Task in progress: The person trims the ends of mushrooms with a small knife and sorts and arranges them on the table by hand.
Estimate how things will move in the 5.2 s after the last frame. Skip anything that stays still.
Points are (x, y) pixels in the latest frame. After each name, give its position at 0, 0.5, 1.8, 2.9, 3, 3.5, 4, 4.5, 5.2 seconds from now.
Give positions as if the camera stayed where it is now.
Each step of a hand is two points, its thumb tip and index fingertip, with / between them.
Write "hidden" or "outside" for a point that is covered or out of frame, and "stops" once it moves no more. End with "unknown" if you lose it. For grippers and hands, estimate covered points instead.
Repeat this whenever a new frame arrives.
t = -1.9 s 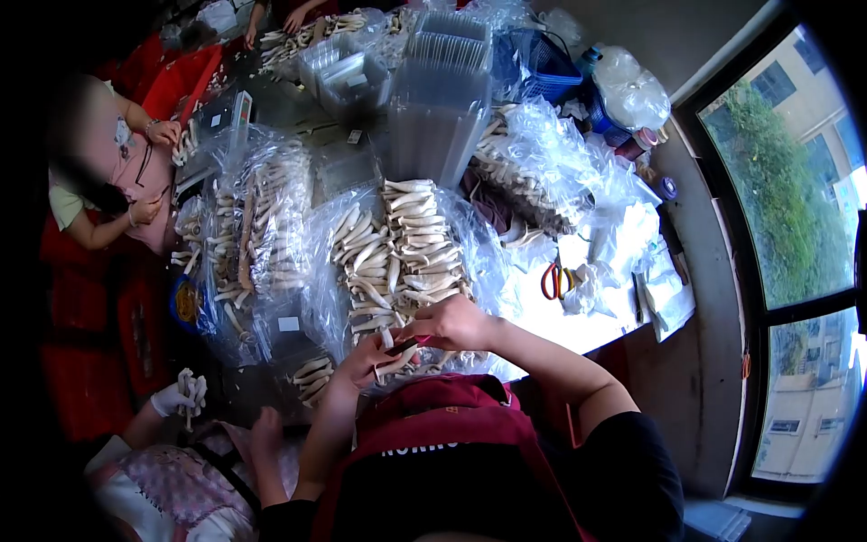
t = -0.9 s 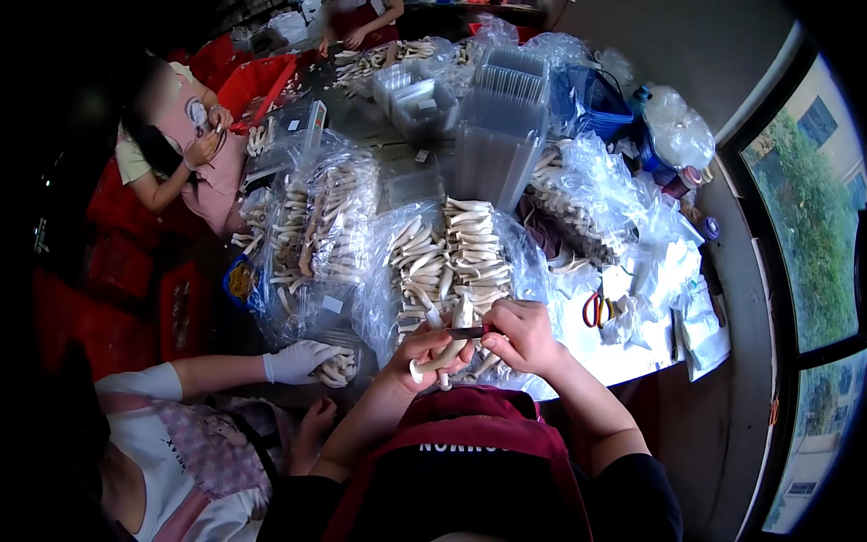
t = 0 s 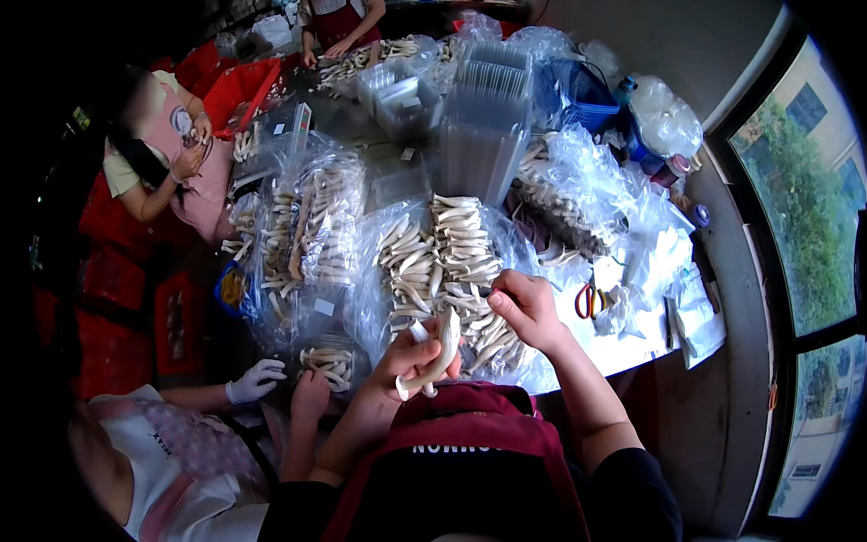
small knife with red handle: (489, 293) (469, 302) (466, 333) (476, 327) (468, 338) (458, 339) (472, 323) (467, 327) (479, 326)
pair of white mushrooms: (435, 359) (435, 359) (427, 357) (441, 360) (439, 359) (428, 349) (433, 337) (433, 342) (437, 347)
left hand: (433, 345)/(457, 335) (438, 344)/(446, 335) (420, 344)/(451, 333) (444, 354)/(462, 332) (444, 354)/(457, 328) (453, 349)/(448, 326) (454, 338)/(440, 326) (452, 336)/(450, 313) (452, 348)/(451, 325)
right hand: (484, 305)/(498, 302) (475, 311)/(493, 306) (470, 340)/(478, 332) (479, 334)/(489, 330) (475, 346)/(486, 338) (466, 347)/(482, 337) (465, 332)/(473, 328) (474, 337)/(482, 327) (480, 333)/(490, 324)

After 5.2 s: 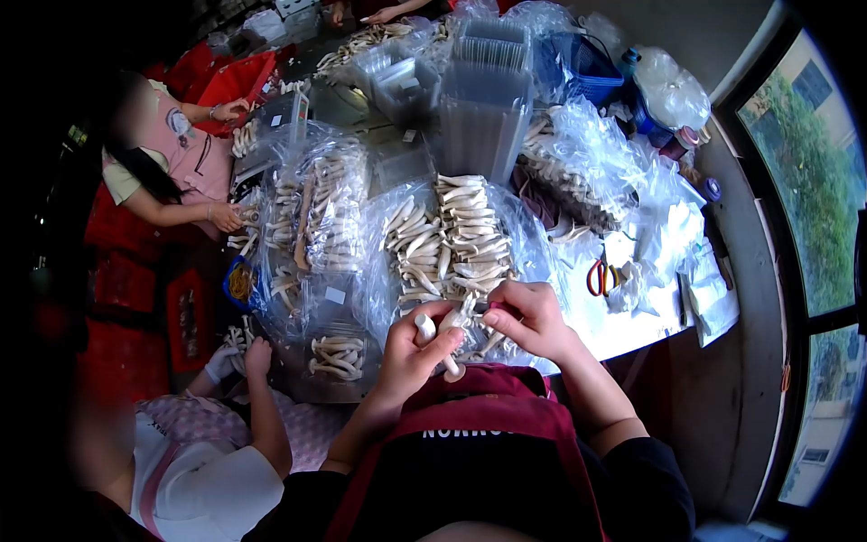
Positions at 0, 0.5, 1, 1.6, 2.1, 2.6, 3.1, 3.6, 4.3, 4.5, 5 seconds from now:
small knife with red handle: (485, 310) (496, 288) (471, 328) (486, 297) (501, 320) (535, 292) (531, 293) (523, 295) (506, 242) (503, 241) (499, 277)
pair of white mushrooms: (443, 333) (441, 334) (445, 339) (433, 343) (444, 335) (402, 321) (339, 360) (338, 355) stops
long white mushrooms: hidden hidden hidden hidden hidden hidden hidden hidden hidden (483, 253) (475, 288)
left hand: (458, 334)/(457, 310) (458, 344)/(453, 319) (467, 344)/(456, 316) (456, 354)/(449, 329) (465, 342)/(463, 313) (395, 296)/(418, 291) (332, 360)/(338, 343) (350, 370)/(341, 342) (405, 330)/(393, 304) (430, 332)/(424, 311) (464, 303)/(462, 277)
right hand: (486, 318)/(496, 308) (498, 291)/(507, 289) (480, 331)/(488, 329) (491, 300)/(499, 305) (481, 345)/(478, 311) (510, 302)/(505, 287) (512, 304)/(507, 296) (509, 307)/(505, 302) (499, 245)/(502, 233) (495, 251)/(505, 244) (482, 298)/(485, 282)

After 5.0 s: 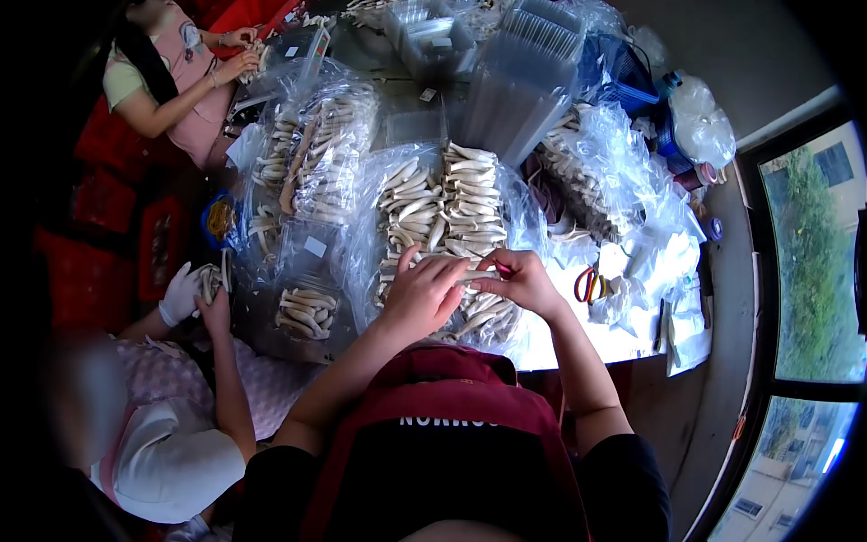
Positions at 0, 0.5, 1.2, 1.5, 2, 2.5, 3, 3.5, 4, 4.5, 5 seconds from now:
small knife with red handle: (501, 268) (483, 306) (480, 311) (469, 326) (484, 315) (465, 334) (499, 289) (496, 292) (498, 286) (503, 285) (465, 327)
long white mushrooms: (474, 275) (459, 310) (460, 327) (458, 321) (462, 331) (460, 328) (450, 332) (452, 335) stops
left hand: (460, 289)/(464, 261) (462, 311)/(474, 296) (459, 347)/(471, 305) (458, 343)/(471, 306) (462, 353)/(478, 311) (457, 350)/(474, 316) (448, 355)/(467, 317) (454, 361)/(467, 318) (457, 362)/(465, 320) (457, 367)/(466, 325) (455, 362)/(463, 306)
right hand: (479, 287)/(485, 270) (488, 317)/(495, 306) (485, 323)/(496, 311) (474, 338)/(483, 323) (491, 324)/(502, 312) (475, 343)/(483, 326) (494, 300)/(506, 291) (504, 303)/(505, 301) (497, 300)/(512, 294) (504, 295)/(515, 290) (474, 342)/(485, 323)

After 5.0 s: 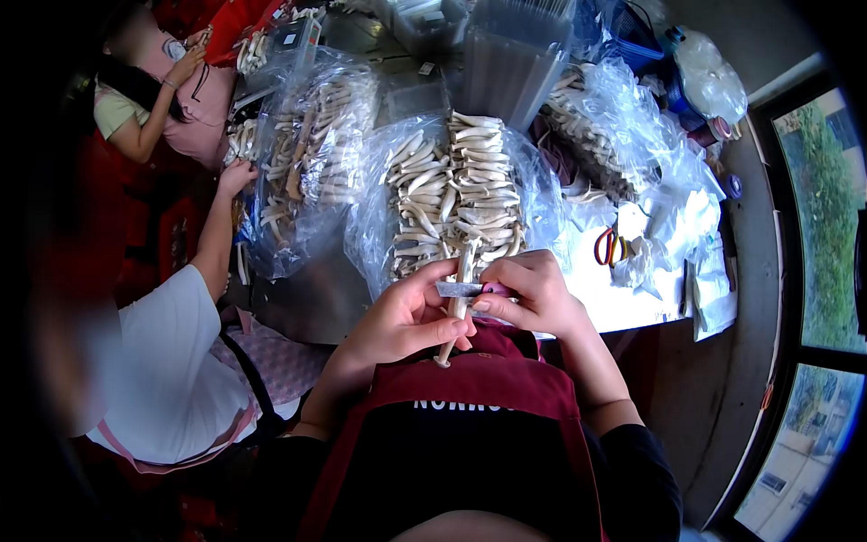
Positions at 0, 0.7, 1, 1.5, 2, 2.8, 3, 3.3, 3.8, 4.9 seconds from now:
small knife with red handle: (471, 289) (490, 271) (483, 279) (515, 245) (469, 279) (453, 268) (449, 272) (473, 231) (462, 224) hidden
long white mushrooms: (458, 304) (456, 314) (456, 312) (450, 295) (463, 283) (440, 280) (432, 286) (416, 288) (413, 295) (432, 228)
left hand: (461, 325)/(468, 267) (461, 335)/(475, 278) (458, 334)/(473, 278) (453, 320)/(467, 269) (456, 291)/(458, 272) (427, 261)/(453, 271) (428, 264)/(449, 282) (413, 250)/(436, 286) (423, 261)/(420, 297) (442, 238)/(444, 249)
right hand: (482, 304)/(493, 284) (493, 284)/(506, 270) (486, 294)/(495, 277) (519, 258)/(526, 256) (479, 290)/(483, 289) (462, 277)/(471, 281) (458, 279)/(467, 283) (483, 241)/(480, 259) (468, 223)/(469, 251) (473, 204)/(468, 205)

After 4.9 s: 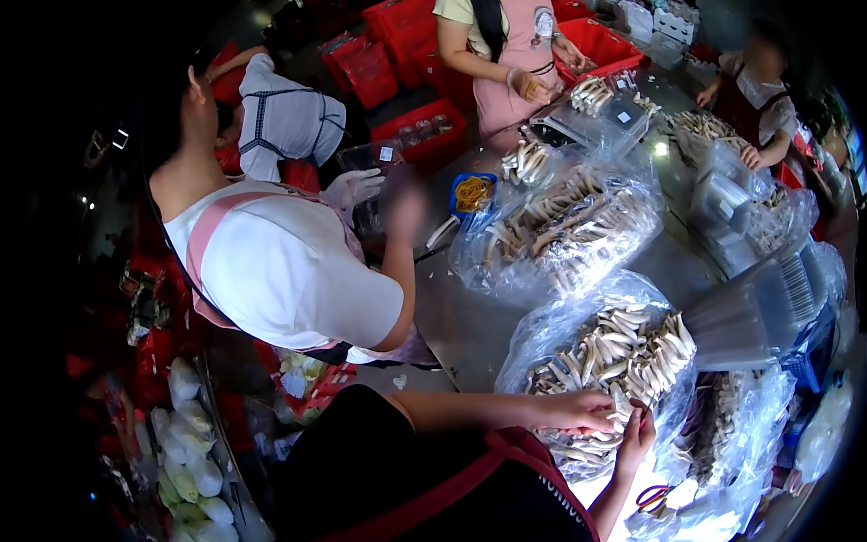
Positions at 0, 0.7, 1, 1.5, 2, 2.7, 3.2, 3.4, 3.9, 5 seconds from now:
small knife with red handle: hidden hidden hidden hidden hidden (639, 450) (621, 447) (602, 451) (589, 461) (592, 466)
long white mushrooms: (616, 411) (573, 429) (556, 446) (537, 456) (562, 436) (613, 413) (592, 410) (584, 434) (576, 454) (553, 460)
left hand: (616, 425)/(606, 428) (577, 440)/(574, 441) (558, 458)/(552, 460) (537, 466)/(531, 467) (555, 449)/(555, 446) (615, 413)/(630, 398) (588, 435)/(604, 406) (579, 458)/(599, 431) (571, 474)/(590, 453) (566, 441)/(579, 445)
right hand: (640, 409)/(635, 403) (629, 422)/(646, 411) (626, 423)/(648, 407) (627, 413)/(638, 416) (636, 422)/(641, 425) (628, 446)/(622, 447) (626, 459)/(606, 450) (608, 466)/(605, 457) (588, 474)/(594, 469) (597, 478)/(595, 468)

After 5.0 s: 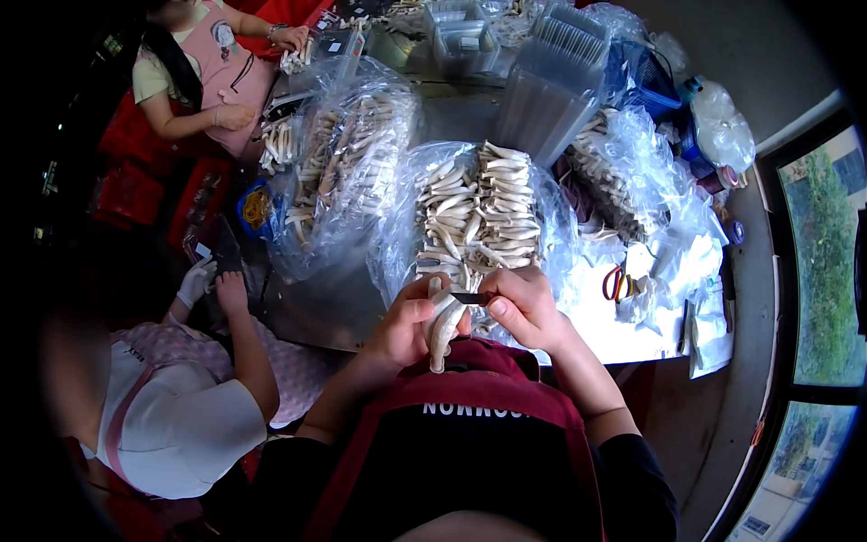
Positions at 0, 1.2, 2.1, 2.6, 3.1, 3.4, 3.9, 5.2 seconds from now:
small knife with red handle: (478, 298) (502, 245) (486, 199) (528, 225) (537, 238) (529, 238) (535, 235) (670, 336)
long white mushrooms: (443, 325) (438, 310) (466, 184) (513, 217) (523, 228) (513, 225) (520, 223) (664, 326)
clear plastic clamshell box with label: (466, 47) (466, 47) (466, 47) (470, 39) (467, 45) (466, 46) (462, 44) (619, 247)
left hand: (428, 300)/(456, 295) (416, 271)/(441, 288) (449, 165)/(468, 166) (469, 61)/(466, 47) (454, 63)/(454, 60) (456, 64)/(455, 63) (461, 76)/(459, 74) (561, 286)/(556, 275)
right hand: (490, 302)/(487, 298) (499, 247)/(503, 245) (465, 210)/(468, 209) (511, 229)/(517, 235) (522, 237)/(525, 242) (513, 237)/(517, 240) (519, 236)/(524, 240) (663, 327)/(653, 326)

